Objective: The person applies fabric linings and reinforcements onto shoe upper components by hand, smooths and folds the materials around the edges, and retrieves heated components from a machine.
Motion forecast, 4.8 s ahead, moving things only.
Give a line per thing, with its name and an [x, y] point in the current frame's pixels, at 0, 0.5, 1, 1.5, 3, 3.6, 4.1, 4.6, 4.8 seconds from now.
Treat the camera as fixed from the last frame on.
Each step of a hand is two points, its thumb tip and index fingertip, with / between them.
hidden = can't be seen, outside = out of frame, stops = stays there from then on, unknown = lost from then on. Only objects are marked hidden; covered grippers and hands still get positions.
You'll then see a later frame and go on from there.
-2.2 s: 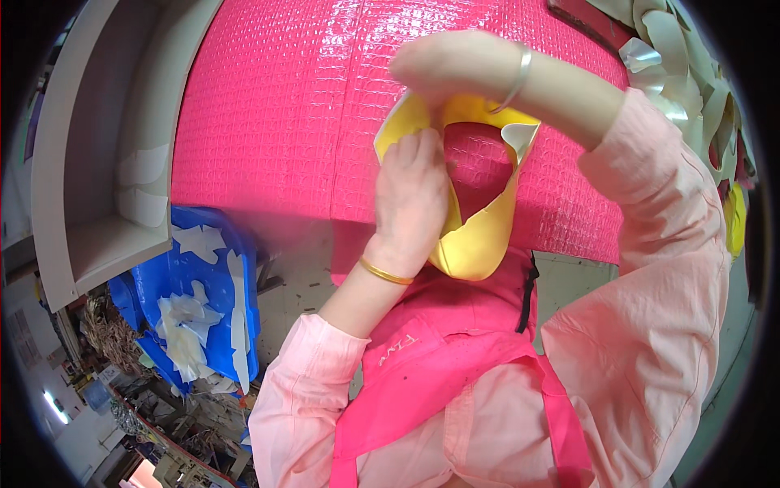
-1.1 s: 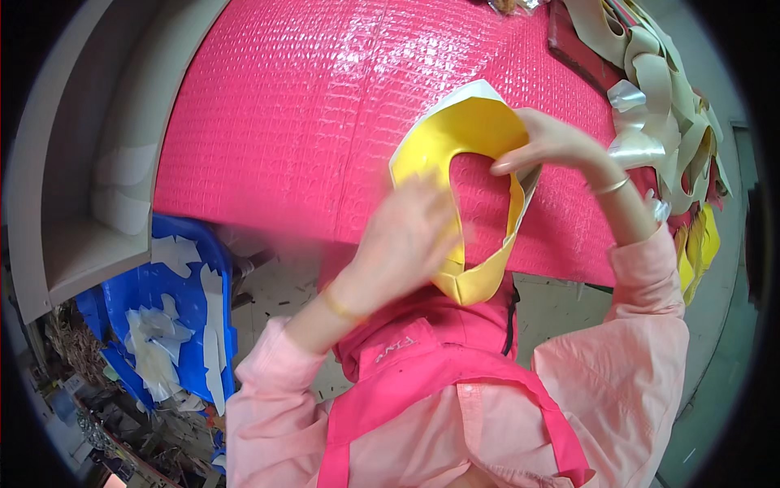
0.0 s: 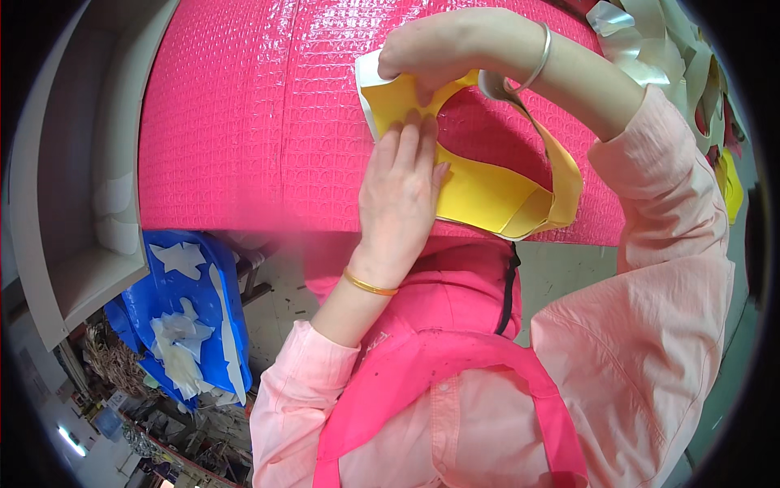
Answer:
yellow shoe upper: [473, 165] [473, 156] [474, 146] [494, 126] [474, 129] [477, 122] [479, 121] [469, 162] [466, 164]
left hand: [442, 166]/[428, 120] [448, 138]/[441, 100] [467, 119]/[464, 86] [485, 48]/[479, 38] [473, 119]/[470, 86] [486, 123]/[491, 91] [496, 138]/[507, 109] [483, 168]/[510, 141] [481, 169]/[511, 145]
right hand: [425, 103]/[407, 81] [430, 82]/[433, 58] [460, 64]/[466, 55] [522, 97]/[516, 76] [483, 68]/[491, 48] [513, 85]/[497, 54] [563, 124]/[547, 81] [555, 211]/[516, 166] [557, 221]/[514, 182]

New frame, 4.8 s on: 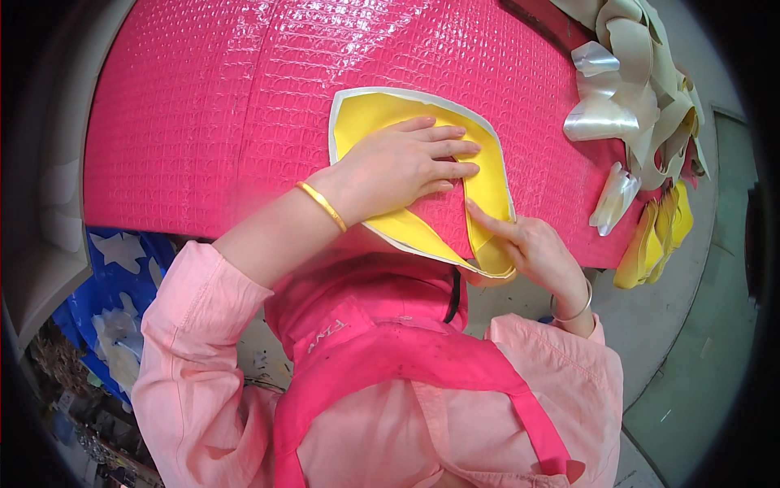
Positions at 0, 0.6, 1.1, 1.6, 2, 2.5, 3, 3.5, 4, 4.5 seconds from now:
yellow shoe upper: [427, 181] [434, 182] [508, 129] [415, 131] [424, 123] [412, 114] [359, 122] [358, 99] [246, 29] [215, 83]
left hand: [442, 188]/[475, 168] [401, 117]/[416, 81] [425, 251]/[428, 221] [305, 207]/[326, 171] [330, 190]/[350, 152] [303, 209]/[333, 181] [269, 139]/[264, 162] [410, 202]/[408, 139] [263, 24]/[289, 18] [262, 14]/[272, 10]
right hand: [508, 241]/[472, 203] [479, 157]/[466, 118] [534, 131]/[525, 84] [373, 191]/[350, 137] [427, 229]/[401, 188] [496, 91]/[475, 68] [340, 153]/[299, 104] [448, 83]/[423, 61] [387, 110]/[386, 100] [325, 183]/[351, 190]

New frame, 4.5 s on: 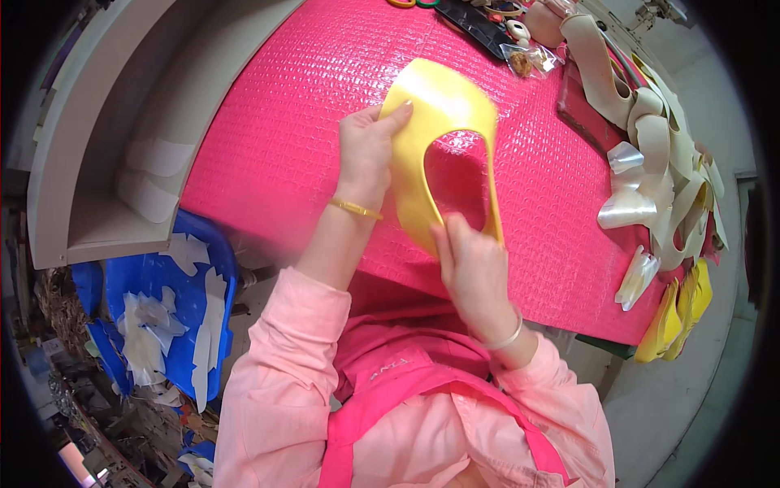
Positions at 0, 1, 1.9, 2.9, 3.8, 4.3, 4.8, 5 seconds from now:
yellow shoe upper: [441, 152] [614, 228] [728, 313] [685, 352] stops
white notched reinforcement strip 1: hidden hidden hidden hidden [177, 406] [196, 207] [196, 125] [196, 123]
left hand: [403, 101]/[407, 99] [505, 229]/[497, 232] [571, 321]/[586, 314] [382, 328]/[381, 320] [176, 414]/[174, 408] [144, 317]/[144, 309] [186, 291]/[189, 285] [197, 274]/[193, 274]
right hand: [430, 236]/[445, 245] [560, 155]/[545, 160] [688, 316]/[686, 322] [593, 236]/[591, 207] [335, 360]/[288, 340] [223, 160]/[228, 164] [171, 101]/[165, 91] [169, 100]/[163, 90]

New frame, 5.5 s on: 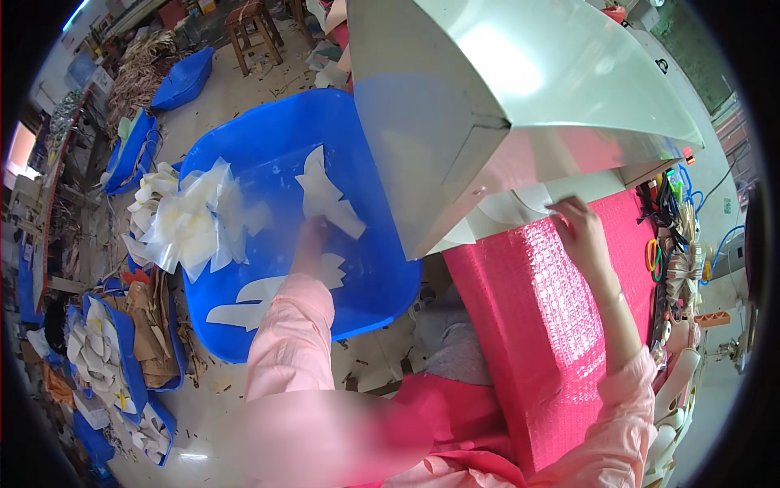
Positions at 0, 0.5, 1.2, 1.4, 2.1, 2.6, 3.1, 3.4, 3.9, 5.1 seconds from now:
white notched reinforcement strip 2: [325, 195] [333, 318] [587, 440] [567, 412] [622, 309] [606, 256] [581, 199] [561, 165] stops
white notched reinforcement strip 3: hidden [337, 309] [582, 438] [565, 413] [521, 378] [518, 373] [534, 345] [535, 333] [620, 263] [581, 162]
white notched reinforcement strip 4: hidden [322, 280] [560, 399] [540, 378] [482, 364] [480, 362] [488, 336] [507, 332] [499, 369] [512, 369]
left hand: [311, 218]/[311, 218] [335, 341]/[305, 306] [532, 422]/[553, 398] [534, 371]/[533, 350] [453, 328]/[464, 316] [448, 342]/[459, 348] [467, 307]/[471, 294] [490, 280]/[501, 273] [435, 316]/[450, 314] [477, 356]/[484, 351]
right hand: [551, 218]/[546, 206] [384, 410]/[400, 342] [531, 454]/[573, 428] [526, 421]/[542, 413] [640, 235]/[633, 235] [545, 112]/[540, 105] [559, 181]/[550, 164] [526, 331]/[533, 301] [627, 234]/[617, 227] [576, 178]/[576, 137]

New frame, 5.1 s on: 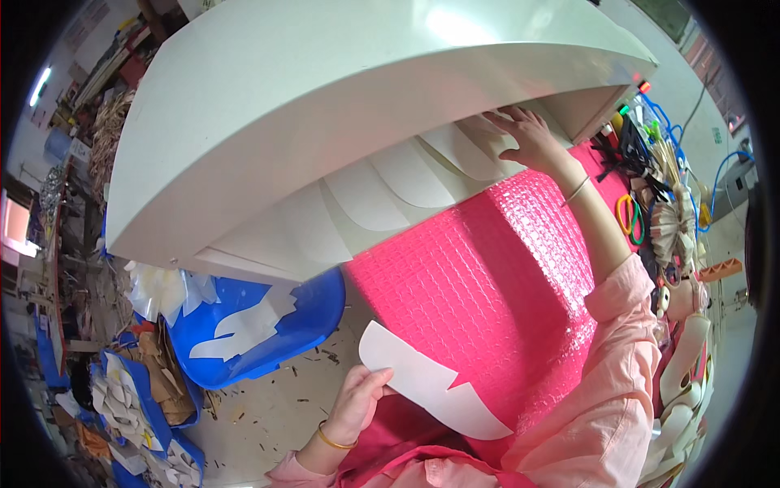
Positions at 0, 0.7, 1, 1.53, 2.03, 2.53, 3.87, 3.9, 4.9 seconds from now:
white notched reinforcement strip 3: [502, 134] [501, 116] [530, 123] [629, 213] [503, 138] [461, 120] [488, 129] stops
white notched reinforcement strip 4: [433, 384] [577, 220] [592, 166] [624, 258] [512, 118] stops
stack of white reinforcement strips: [246, 327] [246, 327] [246, 327] [246, 327] [246, 327] [246, 327] [246, 327] [246, 327] [264, 315]
left hand: [388, 372]/[400, 365] [555, 174]/[540, 156] [518, 139]/[499, 90] [613, 181]/[608, 166] [454, 83]/[438, 74] [430, 63]/[415, 50] [374, 375]/[386, 362] [368, 379]/[378, 365] [232, 330]/[225, 322]
right hand: [508, 153]/[494, 107] [601, 276]/[595, 258] [608, 212]/[601, 195] [629, 263]/[627, 202] [536, 158]/[533, 145] [494, 140]/[486, 132] [491, 76]/[491, 64] [492, 75]/[491, 63] [522, 358]/[510, 345]

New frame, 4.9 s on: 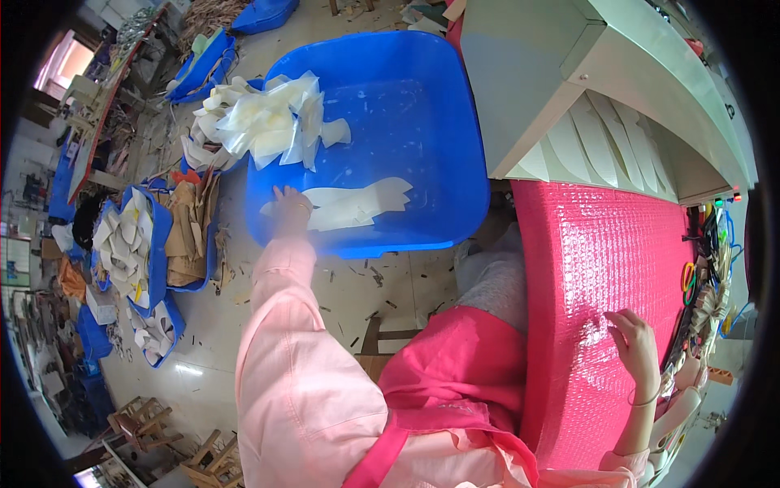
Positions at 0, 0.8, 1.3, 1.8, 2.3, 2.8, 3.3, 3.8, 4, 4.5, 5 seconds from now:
white notched reinforcement strip 5: [341, 204] [373, 254] [550, 190] [626, 395] [617, 358] [686, 199] [663, 156] [659, 168] hidden hidden hidden
stack of white reinforcement strips: [344, 206] [379, 256] [375, 230] [335, 212] [337, 210] [337, 210] [337, 210] [337, 210] [337, 210] hidden hidden
left hand: [306, 206]/[299, 196] [363, 294]/[369, 283] [328, 290]/[331, 277] [312, 218]/[304, 220] [619, 339]/[612, 344] [677, 163]/[674, 167] [615, 314]/[619, 314] [349, 397]/[351, 399] [364, 421]/[368, 421] [361, 431]/[373, 431] [377, 459]/[386, 462]
right hand: [615, 329]/[611, 315] [382, 332]/[380, 279] [626, 239]/[610, 234] [694, 307]/[686, 305] [670, 280]/[670, 258] [694, 250]/[692, 242] [669, 191]/[667, 189] [676, 232]/[677, 221] [677, 262]/[677, 250] [607, 235]/[600, 222] [611, 262]/[601, 248]

